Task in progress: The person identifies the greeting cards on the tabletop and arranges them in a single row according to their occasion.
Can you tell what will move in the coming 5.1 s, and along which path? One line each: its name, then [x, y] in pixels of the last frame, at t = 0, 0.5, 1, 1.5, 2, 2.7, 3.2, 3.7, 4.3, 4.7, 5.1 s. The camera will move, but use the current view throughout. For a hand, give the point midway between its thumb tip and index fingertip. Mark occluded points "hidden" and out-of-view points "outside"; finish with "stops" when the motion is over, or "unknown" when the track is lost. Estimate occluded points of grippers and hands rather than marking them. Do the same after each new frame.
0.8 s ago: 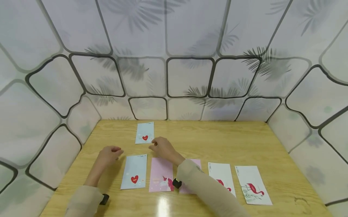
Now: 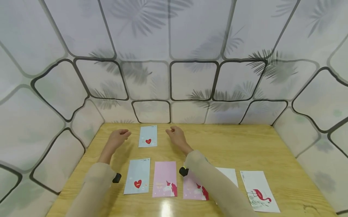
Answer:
light blue card with red heart: [148, 136] [148, 136] [148, 136] [148, 136] [146, 138] [145, 137] [142, 129] [134, 133] [129, 143] [125, 148] [124, 154]
left hand: [130, 131] [134, 127] [137, 129] [139, 129] [140, 129] [140, 125] [132, 113] [125, 116] [121, 124] [118, 131] [118, 137]
right hand: [168, 129] [167, 128] [161, 127] [159, 130] [157, 127] [154, 124] [150, 115] [146, 117] [140, 127] [136, 133] [134, 139]

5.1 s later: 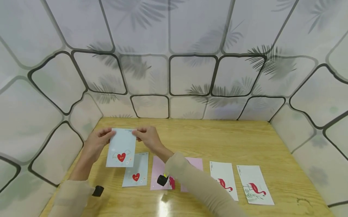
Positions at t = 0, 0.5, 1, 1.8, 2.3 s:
light blue card with red heart: [122, 148] [117, 154] [110, 161] [111, 163] [111, 164]
left hand: [116, 131] [112, 136] [106, 142] [106, 147] [108, 148]
right hand: [133, 133] [128, 140] [123, 148] [122, 150] [123, 152]

